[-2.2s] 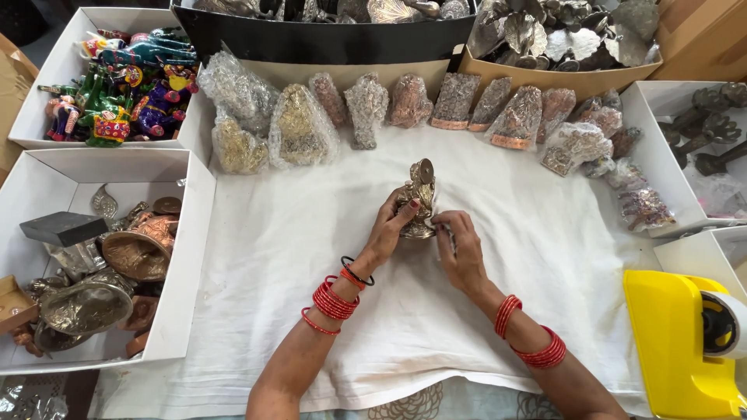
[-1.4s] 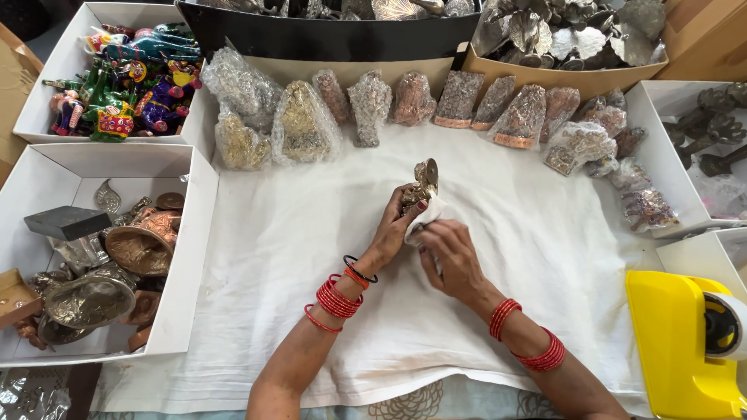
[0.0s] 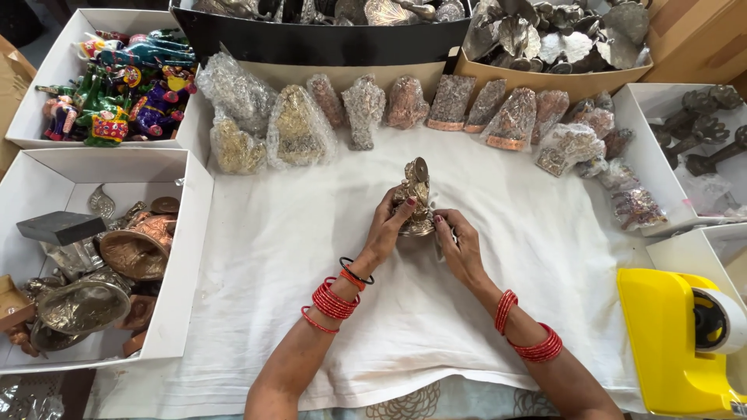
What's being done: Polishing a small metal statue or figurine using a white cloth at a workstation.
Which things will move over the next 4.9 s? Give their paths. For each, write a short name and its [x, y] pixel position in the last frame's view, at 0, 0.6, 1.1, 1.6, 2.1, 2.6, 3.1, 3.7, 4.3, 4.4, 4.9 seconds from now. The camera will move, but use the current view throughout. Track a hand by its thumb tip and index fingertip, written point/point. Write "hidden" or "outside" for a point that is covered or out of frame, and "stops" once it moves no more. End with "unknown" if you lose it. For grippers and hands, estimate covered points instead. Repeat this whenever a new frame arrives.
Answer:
small metal deity statue: [416, 199] [410, 197] [413, 204] [410, 201] [406, 200] [408, 201] [403, 197] [400, 197] [403, 202] stops
small white polishing cloth: [445, 233] [437, 234] [437, 238] [421, 210] [415, 229] [435, 228] [424, 217] [424, 209] [435, 227] [442, 219] [434, 217]
left hand: [412, 199]/[415, 188] [397, 197]/[392, 184] [396, 203]/[394, 193] [396, 203]/[393, 192] [391, 203]/[392, 194] [423, 204]/[392, 188] [415, 202]/[393, 188] [409, 201]/[390, 188] [415, 204]/[394, 191] stops
right hand: [440, 219]/[431, 217] [439, 220]/[433, 214] [436, 224]/[432, 227] [422, 234]/[419, 228] [412, 245]/[414, 232] [435, 220]/[432, 214] [416, 244]/[422, 223] [426, 236]/[420, 223] [425, 233]/[426, 226] [445, 214]/[441, 212] [430, 224]/[431, 219]

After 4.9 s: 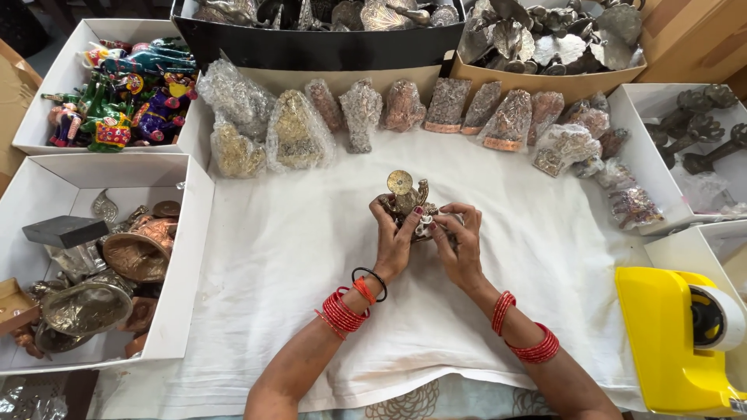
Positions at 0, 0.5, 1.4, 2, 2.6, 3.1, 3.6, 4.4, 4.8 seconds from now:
small white polishing cloth: [433, 222] [444, 224] [441, 217] [450, 228] [439, 224] [435, 221] [441, 222] [423, 224] [425, 227]
left hand: [417, 209]/[394, 198] [403, 204]/[387, 192] [407, 208]/[388, 190] [415, 210]/[393, 190] [419, 204]/[392, 192] [421, 213]/[395, 181] [427, 216]/[403, 188] [396, 206]/[409, 206] [408, 210]/[415, 197]
right hand: [429, 228]/[430, 223] [449, 217]/[443, 207] [442, 227]/[438, 227] [453, 217]/[454, 207] [438, 226]/[444, 210] [431, 240]/[432, 226] [436, 228]/[440, 215] [421, 243]/[418, 235] [422, 247]/[414, 239]

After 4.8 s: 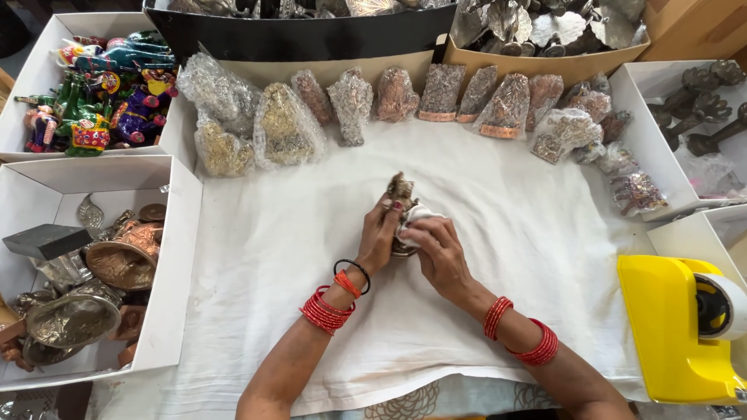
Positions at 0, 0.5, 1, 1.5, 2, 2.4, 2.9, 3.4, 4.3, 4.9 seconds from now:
small metal deity statue: [400, 210] [400, 215] [403, 216] [404, 219] [404, 218] [400, 212] [388, 204] [391, 209] [388, 199] [389, 201]
small white polishing cloth: [416, 222] [416, 224] [420, 225] [433, 224] [430, 226] [416, 226] [406, 227] [422, 229] [403, 227] [402, 226]
left hand: [398, 204]/[405, 190] [400, 206]/[401, 185] [404, 208]/[403, 183] [399, 207]/[402, 186] [401, 206]/[401, 180] [395, 202]/[400, 182] [372, 193]/[391, 188] [373, 191]/[372, 193] [389, 191]/[374, 175] [395, 197]/[372, 176]
right hand: [413, 241]/[404, 234] [418, 236]/[415, 226] [424, 230]/[424, 222] [434, 218]/[432, 207] [430, 220]/[429, 210] [414, 239]/[412, 232] [406, 252]/[397, 252] [427, 225]/[421, 218] [406, 244]/[395, 244] [409, 247]/[394, 244]

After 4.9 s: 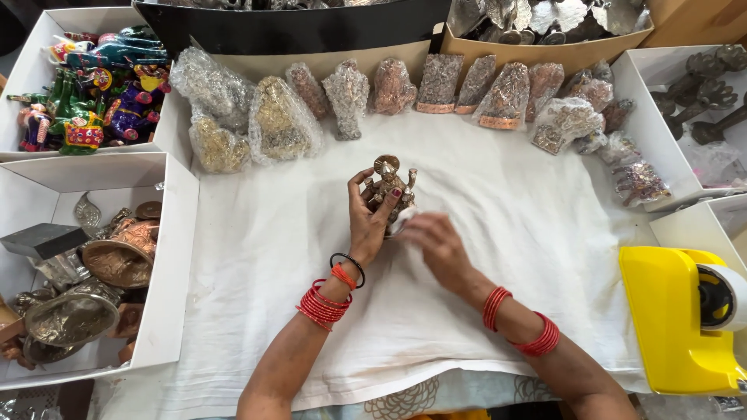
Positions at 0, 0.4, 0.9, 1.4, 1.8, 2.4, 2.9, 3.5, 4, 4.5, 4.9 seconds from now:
small white polishing cloth: [404, 220] [404, 225] [405, 229] [424, 221] [420, 224] [410, 229] [402, 238] [400, 231] [400, 229] [405, 228] [424, 227]
left hand: [396, 191]/[373, 170] [388, 187]/[376, 181] [388, 189]/[376, 181] [389, 189]/[379, 177] [385, 189]/[376, 178] [369, 186]/[375, 176] [415, 214]/[390, 182] [398, 209]/[389, 187] stops
right hand: [410, 241]/[396, 239] [412, 241]/[402, 240] [417, 234]/[406, 237] [427, 220]/[421, 214] [423, 220]/[415, 217] [414, 238]/[404, 237] [411, 248]/[396, 244] [407, 245]/[395, 247] [412, 237]/[401, 238] [415, 235]/[408, 231] [423, 222]/[418, 215]

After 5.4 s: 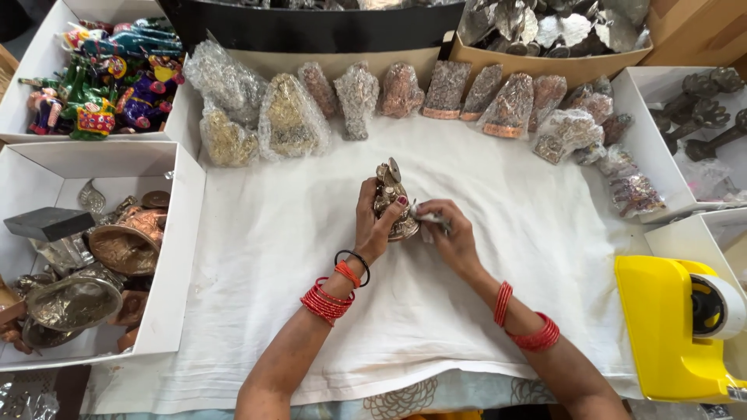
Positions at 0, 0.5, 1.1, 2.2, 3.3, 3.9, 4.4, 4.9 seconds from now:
small white polishing cloth: [426, 223] [423, 215] [406, 223] [425, 217] [408, 230] [428, 219] [430, 220] [425, 225]
right hand: [422, 221]/[418, 211] [423, 223]/[418, 214] [416, 232]/[407, 227] [425, 223]/[422, 213] [419, 237]/[411, 231] [425, 227]/[419, 217] [421, 224]/[419, 215] [418, 226]/[416, 216]

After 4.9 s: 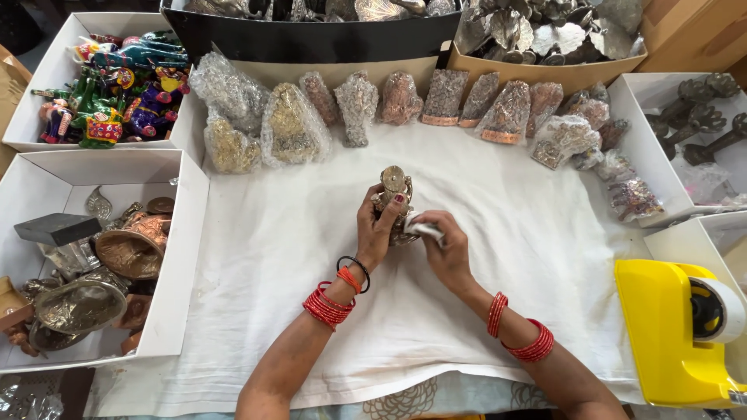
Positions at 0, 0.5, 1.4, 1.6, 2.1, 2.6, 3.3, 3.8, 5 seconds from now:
small metal deity statue: [397, 207] [398, 205] [408, 203] [408, 203] [403, 202] [393, 195] [400, 199] [404, 202] [414, 216]
small white polishing cloth: [424, 230] [415, 231] [428, 220] [444, 213] [444, 212] [428, 219] [437, 215] [434, 217] [446, 210]
left hand: [398, 198]/[394, 185] [400, 197]/[392, 185] [396, 192]/[401, 188] [390, 188]/[398, 185] [381, 185]/[390, 182] [393, 191]/[375, 179] [396, 193]/[397, 182] [399, 196]/[402, 182] [409, 213]/[416, 195]
right hand: [417, 231]/[414, 221] [411, 238]/[409, 231] [427, 227]/[426, 216] [437, 217]/[437, 207] [434, 219]/[435, 208] [423, 224]/[423, 211] [430, 220]/[427, 207] [430, 225]/[426, 212] [439, 208]/[439, 200]

